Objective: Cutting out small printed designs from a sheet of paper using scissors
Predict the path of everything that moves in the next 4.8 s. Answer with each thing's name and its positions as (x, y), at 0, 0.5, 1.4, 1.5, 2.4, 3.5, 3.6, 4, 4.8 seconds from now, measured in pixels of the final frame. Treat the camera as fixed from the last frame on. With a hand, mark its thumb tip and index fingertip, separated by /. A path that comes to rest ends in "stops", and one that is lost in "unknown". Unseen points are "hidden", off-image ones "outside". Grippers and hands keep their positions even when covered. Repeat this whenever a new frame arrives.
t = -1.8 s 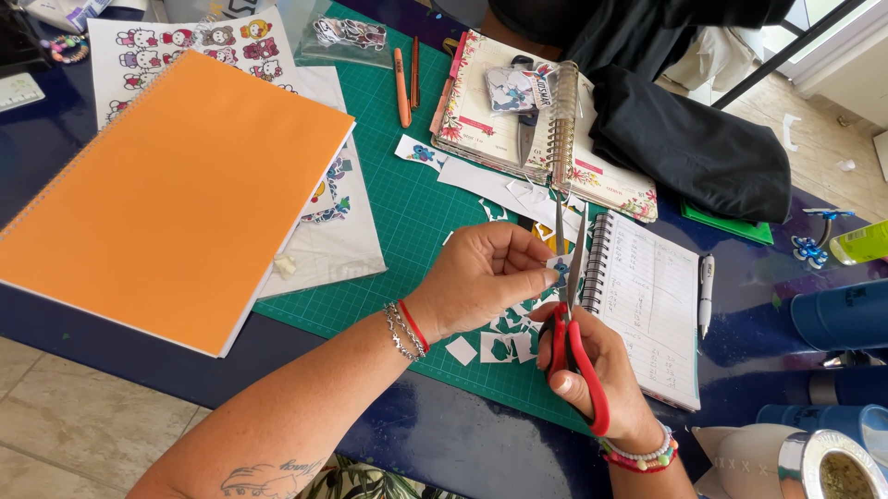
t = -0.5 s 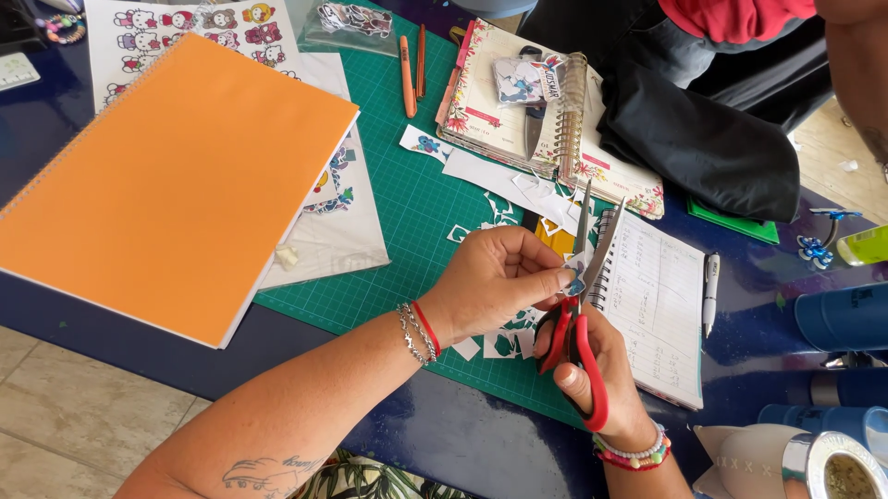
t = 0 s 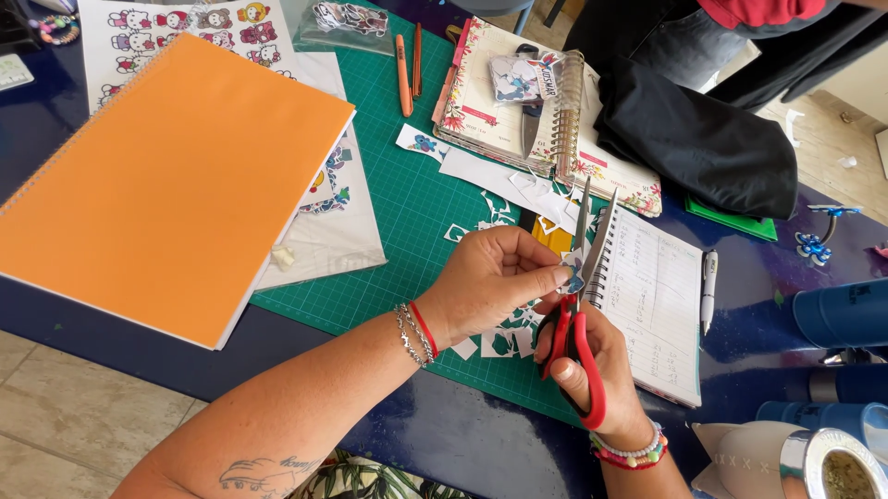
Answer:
small blue cartoon cutout: (572, 279) (568, 272) (571, 268) (571, 268) (572, 261) (559, 262) (557, 262) (555, 263) (565, 262)
left hand: (567, 276)/(557, 271) (561, 268)/(560, 262) (569, 282)/(572, 261) (570, 282)/(573, 261) (562, 268)/(568, 258) (553, 252)/(553, 242) (551, 252)/(555, 241) (553, 255)/(551, 241) (557, 265)/(564, 247)
right hand: (559, 365)/(537, 311) (558, 363)/(538, 312) (565, 363)/(542, 309) (565, 363)/(541, 312) (569, 368)/(538, 305) (553, 374)/(525, 324) (551, 375)/(524, 325) (549, 374)/(522, 322) (564, 369)/(531, 311)

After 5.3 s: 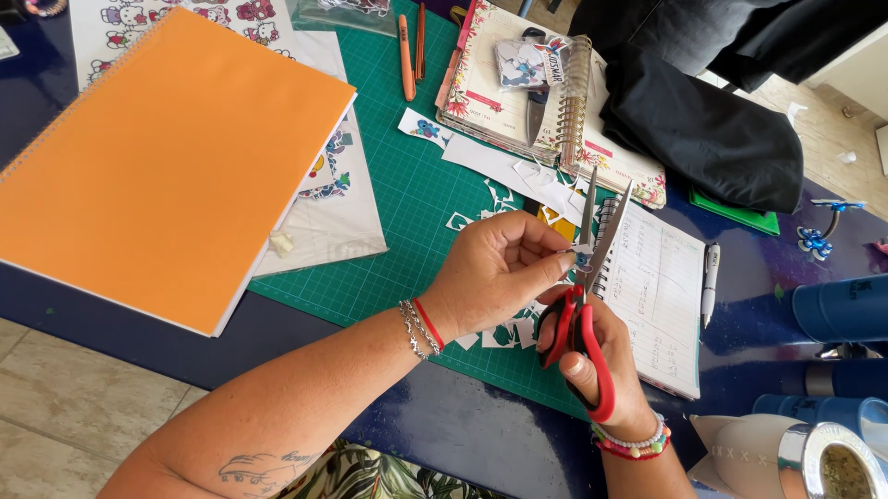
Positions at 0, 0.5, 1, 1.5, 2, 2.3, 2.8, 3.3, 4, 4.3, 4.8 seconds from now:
left hand: (571, 262)/(567, 256) (578, 275)/(563, 264) (573, 268)/(563, 260) (565, 246)/(560, 240) (574, 273)/(565, 260) (573, 266)/(569, 250) (565, 250)/(562, 236) (563, 248)/(555, 231) (568, 264)/(562, 247) stops
right hand: (569, 360)/(542, 300) (565, 357)/(549, 320) (567, 357)/(545, 303) (562, 360)/(541, 304) (568, 360)/(549, 326) (572, 362)/(543, 303) (563, 364)/(537, 308) (561, 367)/(531, 314) (567, 368)/(531, 301) (564, 363)/(535, 305) (563, 358)/(538, 305)

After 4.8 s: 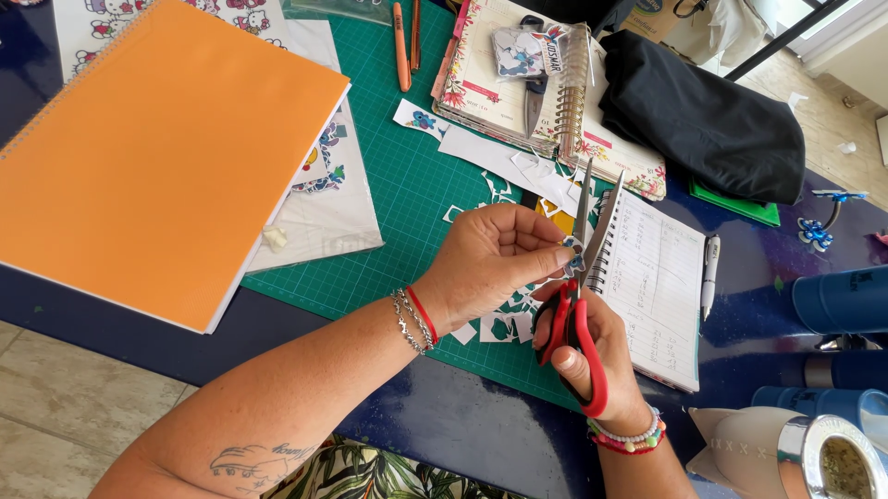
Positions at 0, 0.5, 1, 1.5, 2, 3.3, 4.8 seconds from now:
red-handled scissors: (574, 288) (573, 288) (573, 293) (569, 290) (568, 290) (592, 282) (668, 270)
small blue cartoon cutout: (573, 252) (572, 260) (571, 256) (562, 251) (564, 254) (456, 88) hidden
left hand: (569, 258)/(562, 243) (569, 262)/(570, 252) (565, 257)/(569, 243) (559, 244)/(559, 231) (562, 253)/(557, 240) (449, 98)/(452, 83) (494, 287)/(496, 259)
right hand: (561, 354)/(536, 300) (564, 356)/(535, 296) (565, 356)/(535, 303) (559, 358)/(532, 309) (562, 357)/(530, 304) (571, 332)/(552, 291) (632, 290)/(618, 266)

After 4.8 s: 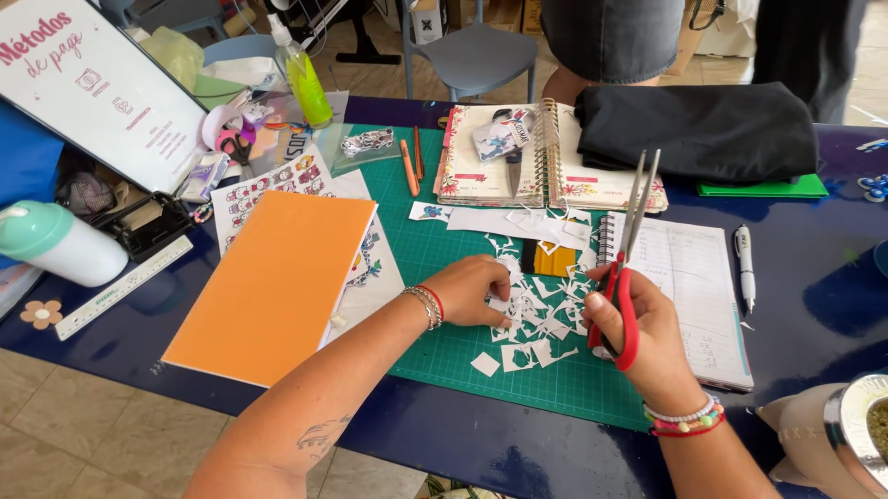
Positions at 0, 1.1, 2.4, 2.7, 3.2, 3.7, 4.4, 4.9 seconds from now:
red-handled scissors: (619, 270) (599, 272) (531, 297) (532, 295) (537, 296) (536, 297) (542, 296) (544, 294)
paper piece with blue and green cartoon: hidden (556, 311) (530, 260) (534, 262) (536, 262) (538, 266) stops
left hand: (506, 323)/(505, 300) (508, 272)/(527, 260) (517, 264)/(514, 270) (521, 270)/(518, 273) (523, 273)/(523, 275) (521, 274)/(521, 278) (527, 281)/(528, 282) (525, 279)/(527, 281)
right hand: (585, 294)/(584, 279) (564, 313)/(570, 284) (518, 345)/(514, 301) (517, 340)/(515, 298) (523, 339)/(521, 303) stops

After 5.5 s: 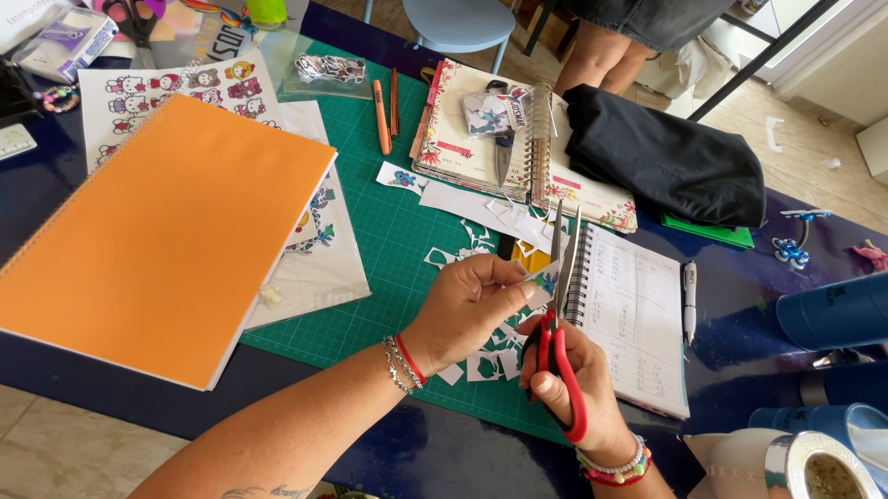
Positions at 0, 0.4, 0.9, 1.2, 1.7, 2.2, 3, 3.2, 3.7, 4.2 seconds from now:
red-handled scissors: (554, 319) (553, 320) (554, 320) (557, 321) (555, 321) (546, 324) (529, 329) (529, 329) (528, 329) (553, 317)
paper piece with blue and green cartoon: (545, 284) (544, 284) (542, 294) (544, 294) (541, 284) (531, 271) (522, 271) (521, 273) (518, 273) (541, 275)
left hand: (528, 288)/(526, 290) (529, 285)/(530, 289) (542, 306)/(532, 317) (541, 306)/(531, 316) (529, 286)/(525, 295) (521, 266)/(517, 282) (521, 266)/(509, 273) (521, 267)/(512, 275) (517, 261)/(498, 275) (528, 280)/(518, 285)
right hand: (537, 378)/(518, 331) (535, 378)/(518, 332) (542, 381)/(520, 345) (544, 380)/(527, 357) (544, 380)/(519, 330) (536, 386)/(512, 336) (527, 393)/(495, 336) (525, 393)/(496, 340) (523, 391)/(501, 343) (541, 379)/(520, 326)

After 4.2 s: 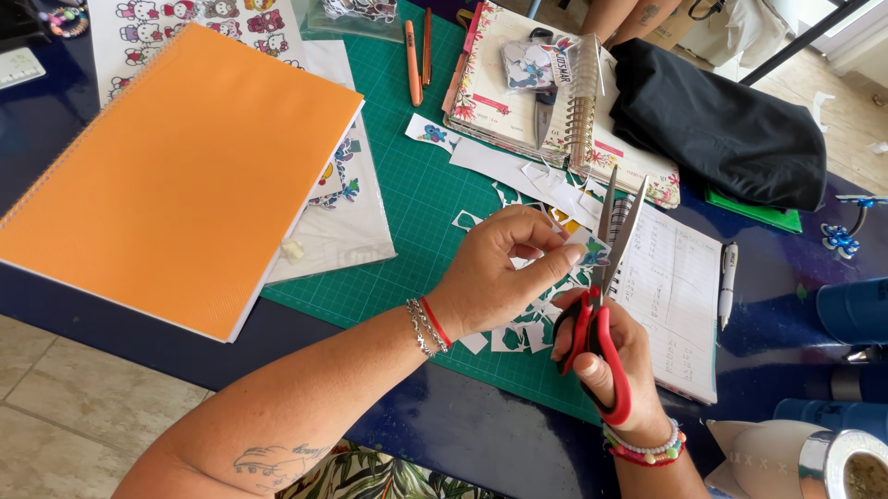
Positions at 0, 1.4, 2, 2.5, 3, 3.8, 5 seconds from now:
paper piece with blue and green cartoon: (590, 251) (582, 254) (578, 248) (576, 247) (583, 240) (577, 226) (589, 249)
left hand: (574, 255)/(562, 259) (570, 250)/(562, 255) (565, 239)/(562, 242) (564, 238)/(561, 236) (576, 254)/(576, 244) (556, 237)/(559, 236) (572, 253)/(565, 251)
right hand: (582, 362)/(556, 303) (580, 363)/(547, 299) (571, 360)/(545, 307) (564, 358)/(545, 311) (559, 351)/(550, 310) (557, 355)/(544, 308) (575, 363)/(547, 303)

